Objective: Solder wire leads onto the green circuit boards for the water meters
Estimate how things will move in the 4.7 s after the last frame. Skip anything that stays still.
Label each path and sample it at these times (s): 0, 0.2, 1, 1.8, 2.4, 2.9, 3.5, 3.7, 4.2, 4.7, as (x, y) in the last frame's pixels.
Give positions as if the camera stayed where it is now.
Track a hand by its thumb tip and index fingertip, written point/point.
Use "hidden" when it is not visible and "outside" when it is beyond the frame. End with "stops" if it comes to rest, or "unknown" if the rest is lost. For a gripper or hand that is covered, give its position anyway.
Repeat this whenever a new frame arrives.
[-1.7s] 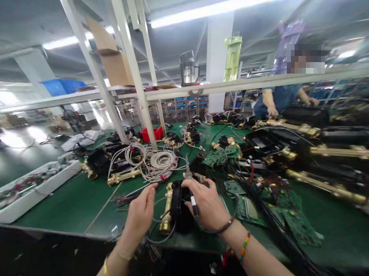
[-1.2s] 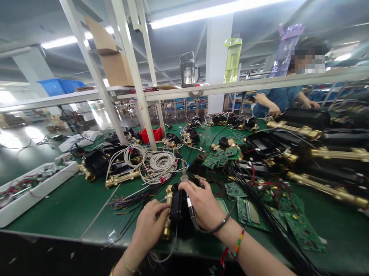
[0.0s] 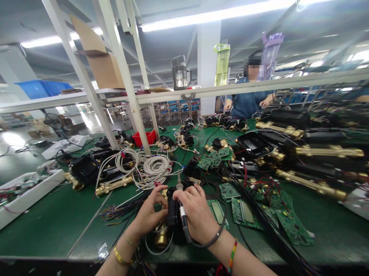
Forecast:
soldering iron: (182, 207) (179, 208) (216, 201) (225, 206) (229, 215) (232, 217) (259, 207) (263, 212) (261, 218) (255, 218)
black and brass water meter: (170, 212) (169, 213) (172, 215) (171, 205) stops
left hand: (169, 210)/(166, 187) (170, 209)/(167, 187) (166, 201)/(164, 198) (202, 209)/(205, 213) (204, 211)/(208, 217) (204, 216)/(208, 220) (199, 213)/(203, 218) stops
right hand: (184, 213)/(173, 202) (181, 213)/(171, 202) (214, 207)/(207, 200) (215, 208)/(212, 203) (217, 215)/(216, 207) (219, 215)/(220, 211) (278, 206)/(244, 194) (258, 200)/(248, 203) (249, 200)/(259, 220) (244, 201)/(253, 219)

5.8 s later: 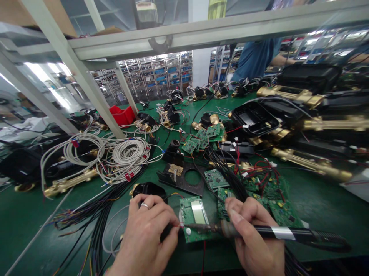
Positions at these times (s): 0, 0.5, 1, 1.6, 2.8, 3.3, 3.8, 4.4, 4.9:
soldering iron: (248, 231) (253, 229) (253, 230) (254, 226) (249, 227) (243, 225) (242, 225) (251, 212) (229, 222)
right hand: (232, 206)/(243, 228) (238, 205)/(251, 229) (240, 206)/(251, 229) (240, 202)/(249, 225) (236, 202)/(247, 226) (230, 203)/(239, 225) (229, 204)/(239, 226) (244, 202)/(240, 201) (207, 232)/(208, 206)

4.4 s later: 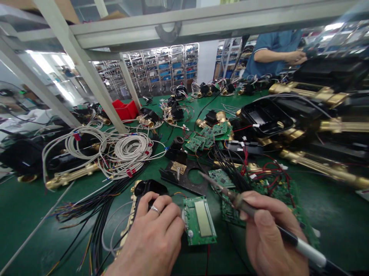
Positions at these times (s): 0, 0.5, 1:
soldering iron: (262, 219) (238, 229) (208, 227)
black and brass water meter: (146, 202) (146, 202) (145, 215)
left hand: (182, 224)/(183, 232) (182, 224)/(183, 230) (146, 226)/(140, 196)
right hand: (255, 207)/(250, 205) (213, 237)/(215, 209) (191, 232)/(190, 209)

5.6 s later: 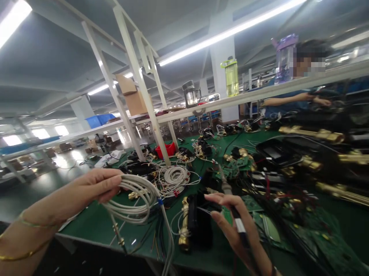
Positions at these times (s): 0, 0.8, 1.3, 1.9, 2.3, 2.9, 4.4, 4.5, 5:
soldering iron: (235, 215) (219, 219) (225, 216) (212, 216) (228, 215) (206, 219) (209, 213) (213, 215) (232, 223)
black and brass water meter: (195, 221) (195, 221) (195, 221) (195, 221) (195, 221) (192, 217) (195, 220) (194, 220) (195, 209)
coiled grey cable with red and blue tags: (131, 199) (140, 174) (145, 205) (140, 207) (145, 209) (146, 209) (141, 209) (141, 209) (148, 206)
left hand: (125, 180)/(107, 197) (134, 157)/(129, 163) (135, 208)/(138, 210) (197, 227)/(204, 219) (174, 221)/(180, 226) (178, 226)/(184, 222) (185, 227)/(188, 225) (184, 226)/(188, 226) (192, 216)/(197, 213)
right hand: (214, 210)/(220, 206) (203, 214)/(206, 216) (216, 215)/(214, 217) (205, 221)/(201, 224) (216, 212)/(213, 213) (204, 215)/(198, 218) (206, 212)/(201, 213) (209, 212)/(204, 213) (225, 219)/(218, 220)

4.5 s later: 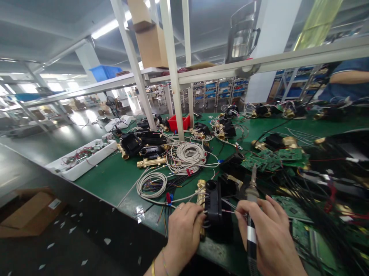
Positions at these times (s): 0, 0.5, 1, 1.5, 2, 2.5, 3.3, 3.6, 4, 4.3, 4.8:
soldering iron: (251, 219) (285, 241) (296, 246) (332, 259) (298, 248) (356, 266) outside outside outside outside outside
black and brass water meter: (212, 208) (215, 197) stops
green circuit board with LCD: (267, 226) (267, 226) (267, 226) (273, 228) (281, 221) (281, 227) (272, 228) stops
coiled grey cable with red and blue tags: (152, 186) (162, 188) (169, 187) (175, 187) (185, 186) (180, 186) (186, 185) stops
left hand: (201, 213)/(205, 214) (220, 212)/(227, 211) (250, 221)/(261, 228) (251, 223)/(257, 231) (258, 225)/(252, 229) (249, 226)/(255, 236) (251, 222)/(259, 231) stops
right hand: (245, 214)/(237, 213) (270, 230)/(260, 230) (280, 234)/(274, 233) (303, 240)/(300, 242) (277, 239)/(279, 243) (318, 253)/(321, 262) outside outside outside (363, 272)/outside (360, 272)/outside

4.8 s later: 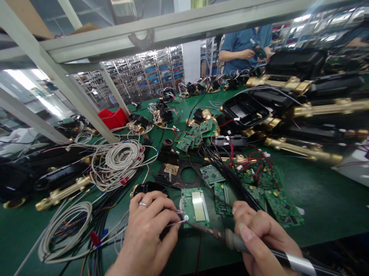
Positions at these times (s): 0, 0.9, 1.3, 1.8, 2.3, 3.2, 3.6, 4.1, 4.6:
soldering iron: (253, 248) (260, 252) (264, 257) (263, 259) (257, 254) (252, 251) stops
coiled grey cable with red and blue tags: (66, 230) (66, 230) (64, 232) (60, 234) stops
right hand: (241, 220)/(256, 249) (250, 223)/(264, 254) (254, 225)/(265, 255) (254, 228)/(267, 259) (247, 224)/(259, 254) (241, 222)/(257, 252) (241, 221)/(254, 252) stops

